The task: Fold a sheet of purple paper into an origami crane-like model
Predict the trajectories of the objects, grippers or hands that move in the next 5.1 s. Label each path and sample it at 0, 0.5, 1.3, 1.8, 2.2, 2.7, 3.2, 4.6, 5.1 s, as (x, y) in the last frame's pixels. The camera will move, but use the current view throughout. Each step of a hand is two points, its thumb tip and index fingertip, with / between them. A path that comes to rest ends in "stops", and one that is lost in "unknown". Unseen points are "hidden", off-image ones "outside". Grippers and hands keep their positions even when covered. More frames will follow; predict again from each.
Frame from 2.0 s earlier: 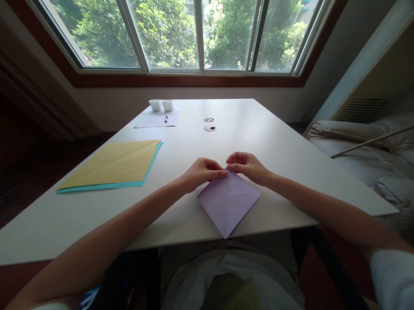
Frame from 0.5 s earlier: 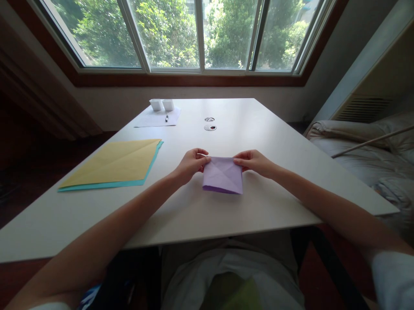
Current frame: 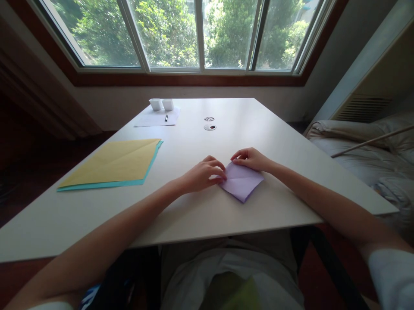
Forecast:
purple origami paper: (241, 181) (230, 171) (226, 169) (223, 168) (222, 169) (225, 173) (225, 174) (224, 162) (223, 173)
left hand: (223, 180)/(227, 180) (221, 174)/(222, 175) (218, 178)/(217, 182) (215, 179)/(222, 179) unknown
right hand: (234, 161)/(231, 160) (228, 179)/(229, 172) (246, 175)/(239, 171) (235, 175)/(227, 174) (234, 182)/(227, 181) (231, 182)/(222, 170) (237, 194)/(223, 166) (237, 160)/(233, 160) (234, 160)/(232, 154)

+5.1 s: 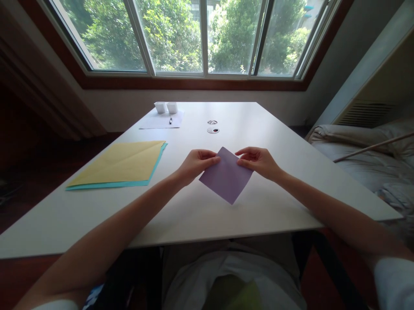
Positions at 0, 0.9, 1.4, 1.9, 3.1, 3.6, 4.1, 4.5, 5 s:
purple origami paper: (227, 176) (227, 180) (228, 185) (228, 180) (227, 180) (227, 184) (227, 184) (227, 184) (225, 176)
left hand: (223, 158)/(221, 160) (218, 168)/(220, 163) (215, 172)/(220, 170) (216, 172)/(220, 166) (211, 177)/(219, 164) (216, 177)/(226, 171) (218, 183)/(226, 171) (218, 183)/(227, 175) (212, 179)/(219, 173)
right hand: (238, 163)/(235, 157) (237, 167)/(235, 163) (237, 173)/(234, 171) (240, 170)/(234, 163) (241, 171)/(235, 170) (237, 175)/(229, 174) (236, 186)/(225, 181) (240, 190)/(229, 190) (245, 182)/(241, 182)

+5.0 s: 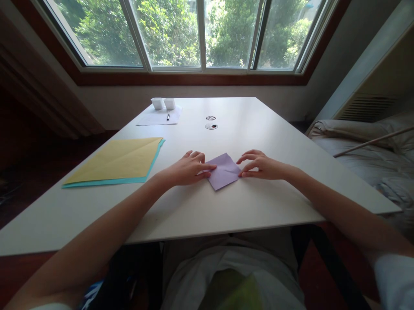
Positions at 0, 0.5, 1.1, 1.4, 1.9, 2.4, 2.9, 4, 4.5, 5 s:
purple origami paper: (223, 171) (228, 169) (225, 168) (228, 169) (231, 173) (229, 174) (225, 175) stops
left hand: (210, 174)/(217, 169) (221, 180)/(230, 176) (211, 169)/(216, 164) (213, 173)/(225, 172) (226, 183)/(232, 173) (222, 183)/(223, 166) (216, 183)/(221, 166) stops
right hand: (243, 177)/(240, 177) (239, 171)/(234, 160) (239, 168)/(238, 162) (238, 166)/(242, 162) (240, 166)/(239, 163) (239, 171)/(233, 172) (236, 173)/(231, 172) (239, 172)/(236, 173) (238, 177)/(230, 179) (239, 178)/(230, 180)

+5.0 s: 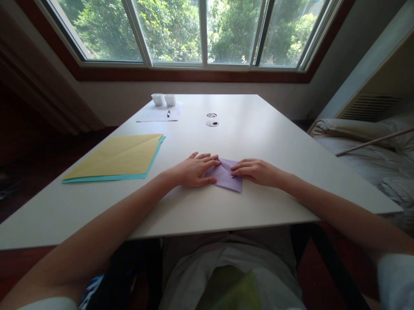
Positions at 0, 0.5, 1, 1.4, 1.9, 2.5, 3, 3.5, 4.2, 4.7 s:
right hand: (239, 176)/(230, 178) (240, 176)/(230, 179) (239, 182)/(228, 183) (237, 172)/(228, 174) (222, 160)/(227, 158) (222, 158)/(226, 154) (227, 163)/(231, 158) (233, 174)/(235, 165) (238, 180)/(235, 174) (242, 167)/(235, 169)

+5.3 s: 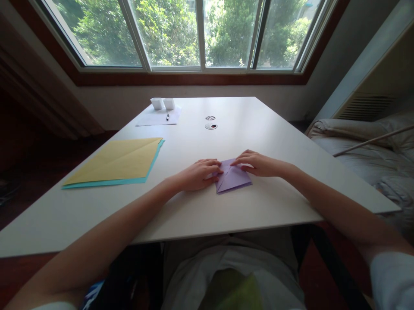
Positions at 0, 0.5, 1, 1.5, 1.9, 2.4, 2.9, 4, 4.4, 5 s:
left hand: (218, 179)/(223, 174) (219, 179)/(225, 168) (222, 181)/(227, 168) (228, 182)/(228, 167) (228, 182)/(228, 167) (228, 183)/(228, 167) (229, 183)/(232, 171) (226, 191)/(227, 161) (224, 191)/(226, 169) (223, 173)/(227, 172)
right hand: (242, 168)/(230, 167) (246, 170)/(236, 170) (243, 172)/(237, 172) (234, 164)/(237, 164) (232, 162)/(233, 162) (230, 162)/(232, 164) (230, 164)/(232, 164) (238, 186)/(231, 187) (233, 180)/(230, 178) (231, 179)/(230, 171)

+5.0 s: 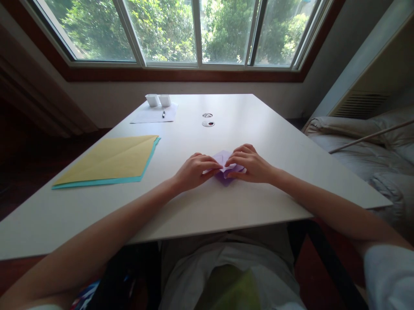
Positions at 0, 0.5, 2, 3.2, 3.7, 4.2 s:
left hand: (219, 171)/(224, 170) (217, 166)/(221, 166) (224, 182)/(223, 170) stops
right hand: (228, 177)/(227, 168) (235, 165)/(229, 151) (227, 179)/(227, 179) (229, 162)/(227, 158) stops

